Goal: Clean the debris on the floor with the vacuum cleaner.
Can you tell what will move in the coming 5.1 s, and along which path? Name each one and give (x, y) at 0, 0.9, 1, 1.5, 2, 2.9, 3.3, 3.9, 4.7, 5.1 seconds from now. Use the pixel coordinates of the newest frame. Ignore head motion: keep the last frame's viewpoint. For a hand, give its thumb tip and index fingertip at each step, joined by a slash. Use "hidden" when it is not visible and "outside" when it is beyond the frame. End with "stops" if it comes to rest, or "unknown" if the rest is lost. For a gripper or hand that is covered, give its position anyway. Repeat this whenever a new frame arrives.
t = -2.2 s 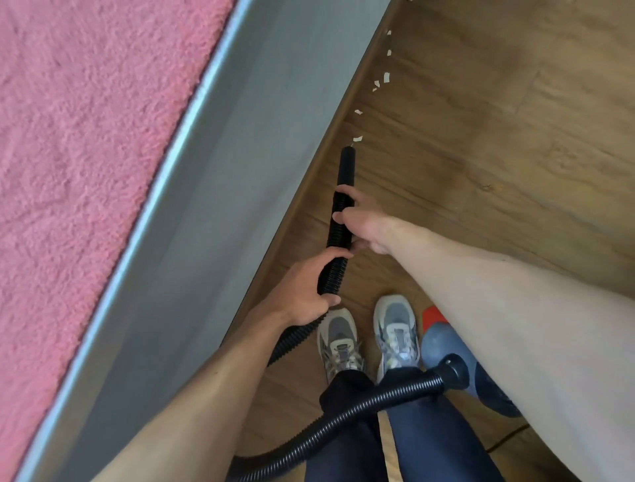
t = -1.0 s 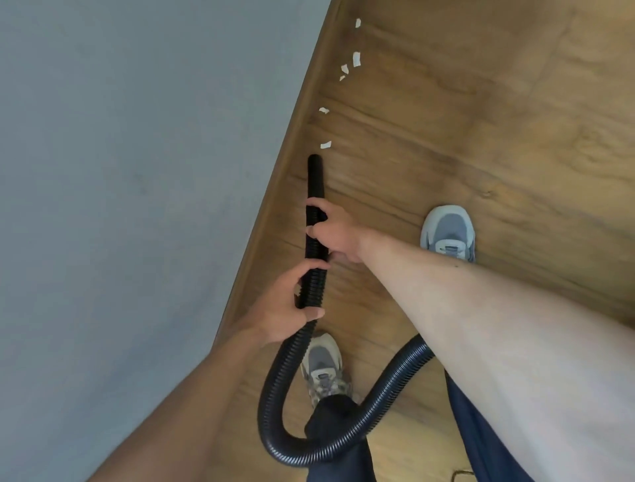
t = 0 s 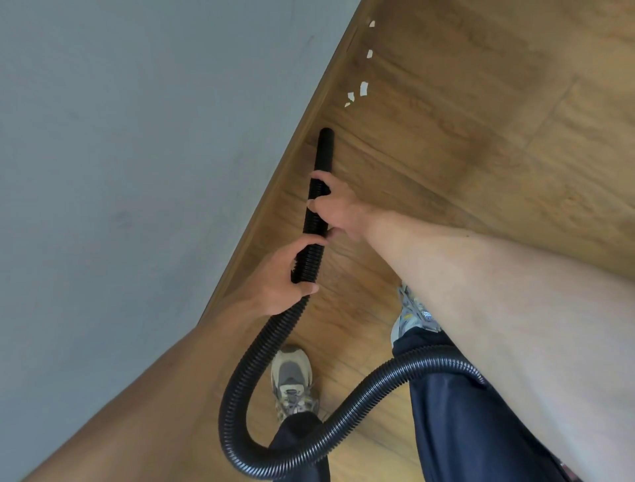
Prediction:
black ribbed vacuum hose with nozzle: (315, 235) (354, 185) (356, 180) (383, 168) (385, 140) (374, 122) (379, 103) (398, 78) (431, 31) (468, 26)
red and gray canister vacuum cleaner: hidden (574, 357) (581, 349) (601, 290) (601, 290) (601, 290) (601, 290) (593, 235) (624, 141) outside
left hand: (319, 285)/(330, 241) (358, 235)/(371, 192) (361, 232)/(374, 188) (384, 220)/(401, 175) (391, 193)/(407, 145) (374, 174)/(393, 128) (377, 156)/(395, 109) (394, 133)/(417, 84) (443, 78)/(454, 31) (477, 73)/(494, 25)
right hand: (312, 206)/(309, 173) (355, 158)/(350, 126) (357, 154)/(351, 122) (382, 143)/(373, 110) (384, 112)/(372, 85) (375, 94)/(364, 69) (382, 76)/(369, 50) (401, 52)/(389, 26) (428, 4)/outside (463, 6)/outside

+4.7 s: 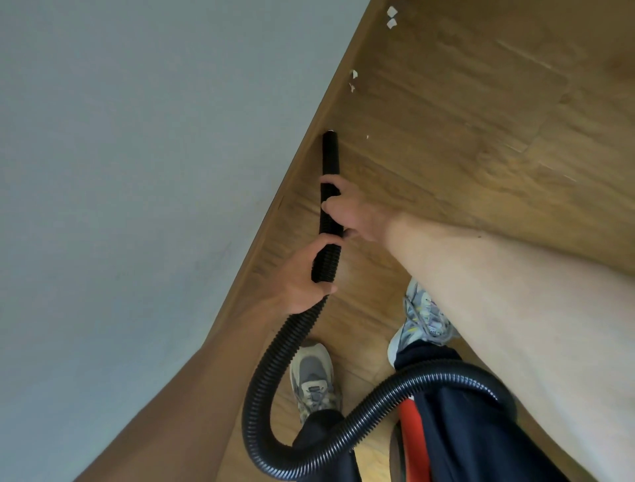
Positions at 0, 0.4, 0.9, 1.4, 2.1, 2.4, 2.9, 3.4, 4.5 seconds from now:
black ribbed vacuum hose with nozzle: (330, 233) (359, 230) (382, 211) (393, 179) (363, 166) (353, 158) (346, 157) (355, 129) (387, 97)
red and gray canister vacuum cleaner: (415, 447) (434, 440) (451, 419) hidden hidden hidden hidden hidden (510, 308)
left hand: (337, 283)/(345, 241) (362, 282)/(375, 240) (383, 264)/(401, 221) (395, 230)/(413, 184) (365, 211)/(380, 169) (354, 206)/(369, 162) (348, 202)/(364, 161) (361, 173)/(374, 127) (406, 145)/(414, 90)
right hand: (329, 206)/(320, 178) (358, 207)/(345, 177) (382, 187)/(368, 159) (393, 151)/(380, 128) (366, 141)/(357, 119) (355, 134)/(346, 113) (346, 135)/(336, 113) (356, 106)/(347, 85) (368, 74)/(370, 59)

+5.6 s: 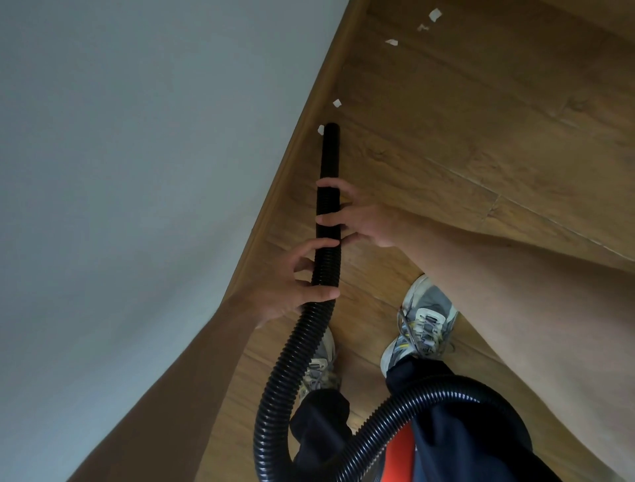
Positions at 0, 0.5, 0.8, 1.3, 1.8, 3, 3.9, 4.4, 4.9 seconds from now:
black ribbed vacuum hose with nozzle: (327, 237) (325, 232) (335, 229) (352, 209) (385, 183) (381, 145) (402, 133) (379, 116) (412, 129)
left hand: (340, 295)/(341, 242) (337, 295)/(338, 239) (348, 291)/(349, 237) (361, 269)/(366, 214) (396, 245)/(403, 189) (394, 182)/(394, 136) (413, 171)/(415, 122) (393, 152)/(390, 104) (423, 170)/(428, 115)
right hand: (317, 225)/(313, 188) (314, 221)/(308, 184) (324, 217)/(317, 182) (343, 199)/(336, 159) (375, 172)/(374, 131) (368, 125)/(371, 86) (390, 116)/(400, 70) (364, 97)/(377, 52) (401, 111)/(414, 69)

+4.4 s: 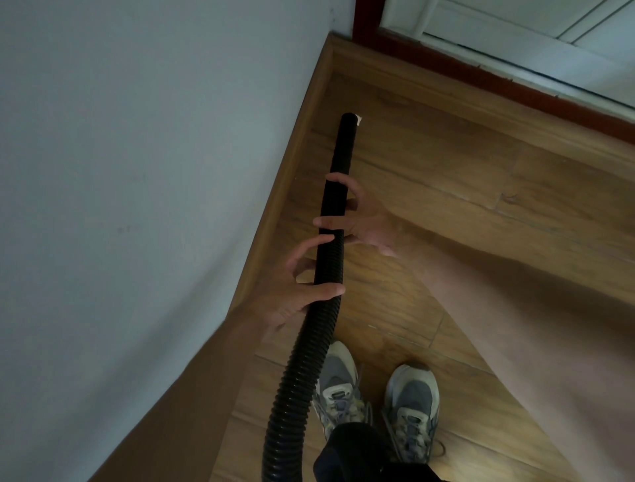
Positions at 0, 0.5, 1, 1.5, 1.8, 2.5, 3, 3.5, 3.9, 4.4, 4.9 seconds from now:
black ribbed vacuum hose with nozzle: (330, 244) (364, 259) (315, 273) (304, 284) (315, 267) (430, 311) outside hidden hidden hidden hidden
left hand: (347, 289)/(339, 237) (378, 312)/(376, 251) (334, 332)/(325, 265) (322, 341)/(313, 277) (332, 319)/(323, 259) (432, 410)/(457, 309) outside unknown
right hand: (315, 225)/(322, 179) (351, 237)/(359, 192) (300, 251)/(305, 208) (286, 264)/(287, 218) (296, 248)/(297, 201) (416, 276)/(441, 209) outside unknown

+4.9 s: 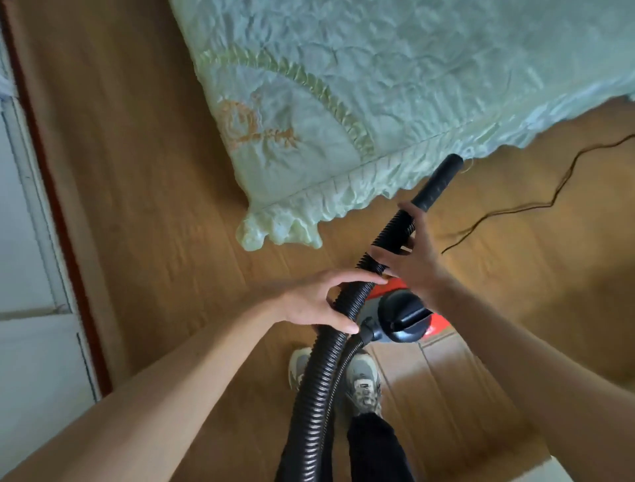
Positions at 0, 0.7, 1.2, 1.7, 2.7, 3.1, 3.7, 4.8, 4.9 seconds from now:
black ribbed vacuum hose with nozzle: (357, 286) (604, 426) (627, 456) (521, 416) (470, 404) (511, 421) (499, 444) (417, 463) (425, 471)
left hand: (357, 327)/(385, 279) (541, 453)/(565, 412) (531, 470)/(555, 437) (475, 442)/(494, 411) (447, 433)/(465, 405) (456, 447)/(477, 421) (415, 457)/(444, 433) (352, 465)/(378, 445) (353, 462)/(375, 443)
right hand: (369, 252)/(394, 205) (536, 375)/(553, 354) (528, 405)/(539, 383) (457, 372)/(466, 335) (455, 341)/(465, 318) (453, 394)/(458, 373) (426, 417)/(437, 393) (372, 435)/(390, 414) (373, 439)/(392, 417)

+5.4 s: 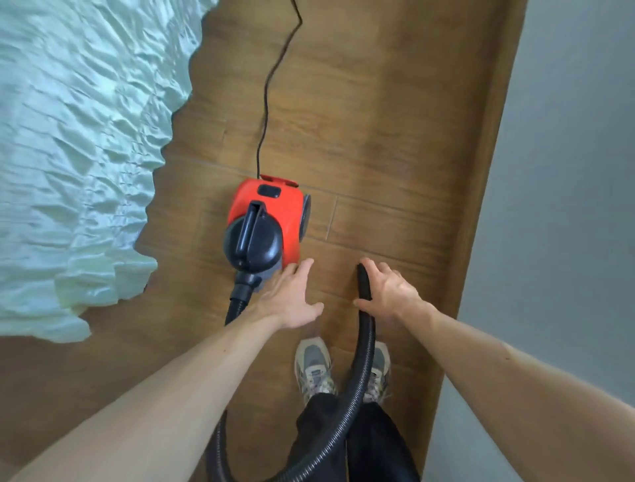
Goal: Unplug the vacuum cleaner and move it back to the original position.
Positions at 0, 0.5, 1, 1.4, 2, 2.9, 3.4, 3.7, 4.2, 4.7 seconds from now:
left hand: (325, 302)/(312, 254) outside unknown

